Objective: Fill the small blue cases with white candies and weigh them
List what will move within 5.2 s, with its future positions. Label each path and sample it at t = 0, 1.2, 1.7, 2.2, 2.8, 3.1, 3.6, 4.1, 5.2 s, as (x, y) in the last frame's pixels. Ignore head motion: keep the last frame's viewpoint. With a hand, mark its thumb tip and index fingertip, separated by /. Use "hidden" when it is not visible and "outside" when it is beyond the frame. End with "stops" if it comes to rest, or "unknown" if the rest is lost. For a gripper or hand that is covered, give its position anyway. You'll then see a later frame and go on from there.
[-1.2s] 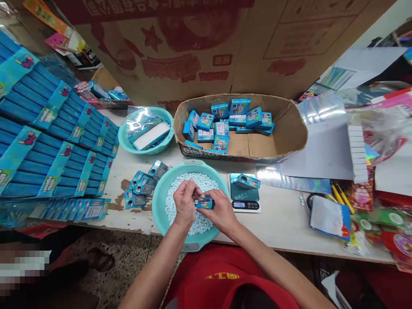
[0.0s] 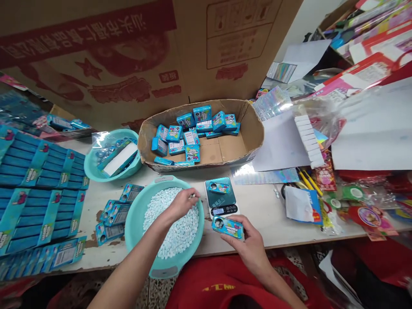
small blue candy case: (219, 187) (219, 187) (219, 187) (219, 187) (219, 187) (219, 187) (198, 184) (112, 195) (111, 196)
small blue candy case: (228, 227) (258, 230) (251, 237) (258, 231) (252, 225) (251, 224) (244, 224) (220, 223) (176, 223)
left hand: (198, 198)/(200, 199) (173, 210)/(173, 208) (177, 215)/(178, 215) (212, 186)/(214, 182) (230, 190)/(221, 173) (215, 183)/(209, 171) (195, 190)/(191, 180) (109, 194)/(103, 190) (151, 213)/(153, 220)
right hand: (222, 233)/(227, 221) (252, 232)/(259, 223) (245, 238)/(253, 229) (253, 233)/(260, 225) (246, 226)/(254, 218) (245, 225)/(252, 218) (238, 222)/(246, 216) (214, 226)/(222, 215) (174, 228)/(175, 219)

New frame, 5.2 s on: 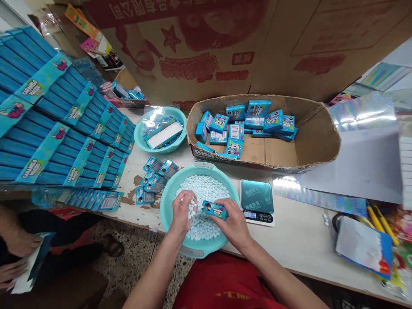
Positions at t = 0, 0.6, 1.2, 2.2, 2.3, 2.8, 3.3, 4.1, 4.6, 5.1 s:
small blue candy case: (214, 209) (209, 214) (212, 214) (210, 210) (209, 211) (215, 207) (263, 190) stops
small blue candy case: (234, 148) (234, 148) (234, 148) (234, 148) (234, 148) (234, 148) (233, 147) (219, 181) (221, 233) (231, 213)
left hand: (193, 191)/(192, 198) (191, 185)/(193, 189) (192, 185)/(197, 193) (192, 186)/(196, 197) (194, 186)/(196, 197) (184, 182)/(189, 192) (234, 143)/(237, 137) (220, 178)/(221, 178) (199, 199)/(192, 193) unknown
right hand: (211, 213)/(214, 205) (206, 217)/(209, 206) (209, 215)/(212, 205) (205, 215)/(209, 205) (206, 215)/(209, 205) (212, 216)/(217, 203) (262, 193)/(266, 185) (252, 212)/(266, 192) (221, 246)/(226, 228) (229, 218)/(234, 209)

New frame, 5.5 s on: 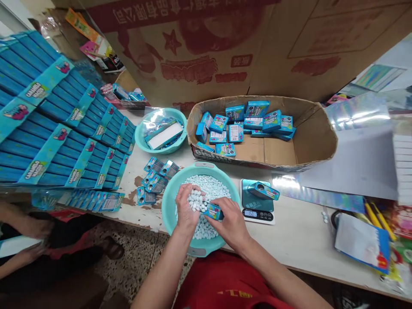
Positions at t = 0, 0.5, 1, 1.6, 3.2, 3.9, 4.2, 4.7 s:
small blue candy case: (213, 210) (212, 209) (214, 209) (215, 211) (233, 212) (210, 210) (212, 208) (215, 210)
left hand: (194, 184)/(194, 188) (195, 180)/(196, 188) (199, 181)/(198, 187) (199, 184)/(199, 190) (217, 209)/(215, 205) (196, 188)/(191, 189) (198, 187)/(190, 184) (198, 184)/(196, 186)
right hand: (208, 214)/(210, 204) (208, 213)/(210, 202) (209, 214)/(212, 202) (209, 216)/(212, 204) (229, 217)/(234, 204) (206, 217)/(209, 205) stops

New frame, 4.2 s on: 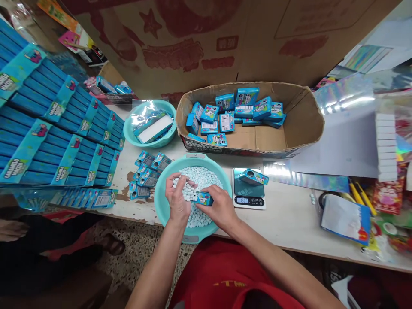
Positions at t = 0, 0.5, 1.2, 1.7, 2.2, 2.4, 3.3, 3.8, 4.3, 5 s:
small blue candy case: (202, 198) (205, 200) (203, 199) (224, 212) (302, 235) (302, 233) (309, 225) (315, 228) (320, 229) (314, 228)
left hand: (185, 177)/(179, 175) (185, 174)/(184, 177) (180, 173)/(181, 179) (197, 191)/(197, 193) (195, 182)/(195, 180) (192, 173)/(193, 175) (205, 180)/(204, 180) (252, 171)/(250, 172) (248, 174)/(253, 175) (211, 178)/(209, 178)
right hand: (198, 206)/(200, 194) (199, 205)/(201, 194) (200, 204)/(201, 194) (219, 219)/(223, 206) (296, 235)/(301, 227) (297, 233)/(301, 225) (306, 225)/(307, 218) (314, 227)/(314, 221) (318, 228)/(318, 221) (313, 225)/(314, 222)

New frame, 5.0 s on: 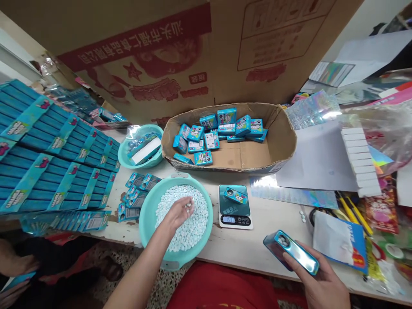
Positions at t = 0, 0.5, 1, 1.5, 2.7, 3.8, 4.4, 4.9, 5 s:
small blue candy case: (235, 196) (235, 196) (235, 196) (235, 196) (235, 196) (240, 195) (104, 233) (115, 217) (115, 217)
small blue candy case: (292, 253) (278, 253) (279, 254) (283, 251) (280, 249) (277, 247) (247, 205) (240, 201) (240, 201)
left hand: (194, 198)/(192, 198) (189, 214)/(188, 212) (194, 208)/(191, 210) (196, 209)/(198, 205) (226, 200)/(230, 181) (234, 199)/(239, 190) (107, 229)/(91, 231) unknown
right hand: (287, 250)/(294, 245) (270, 253)/(280, 245) (273, 255)/(282, 246) (277, 250)/(285, 243) (274, 248)/(282, 240) (269, 245)/(278, 239) (239, 208)/(249, 201) (248, 212)/(258, 200) (263, 218)/(269, 210)

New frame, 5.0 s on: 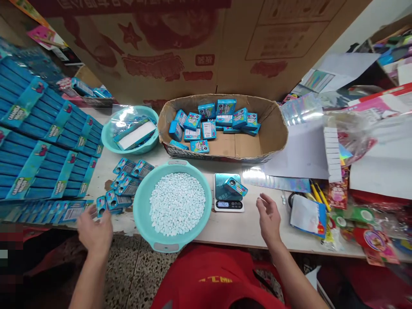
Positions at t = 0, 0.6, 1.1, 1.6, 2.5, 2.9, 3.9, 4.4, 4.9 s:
small blue candy case: (235, 187) (235, 187) (233, 184) (197, 203) (234, 188) (235, 184) stops
small blue candy case: (200, 147) (200, 147) (200, 147) (200, 147) (200, 147) (200, 153) (191, 233) (195, 229) (199, 202)
left hand: (112, 207)/(100, 203) (189, 212)/(189, 213) (175, 184)/(177, 191) (169, 177)/(180, 190) (204, 142)/(202, 138) (201, 153)/(203, 144) (195, 220)/(195, 224) (195, 201)/(187, 197) (169, 189)/(170, 192)
right hand: (257, 200)/(261, 195) (260, 215)/(260, 213) (231, 188)/(236, 181) (195, 207)/(196, 196) (234, 190)/(237, 184) (245, 194)/(256, 182) (201, 247)/(198, 210) (199, 222)/(202, 215) (195, 207)/(198, 198)

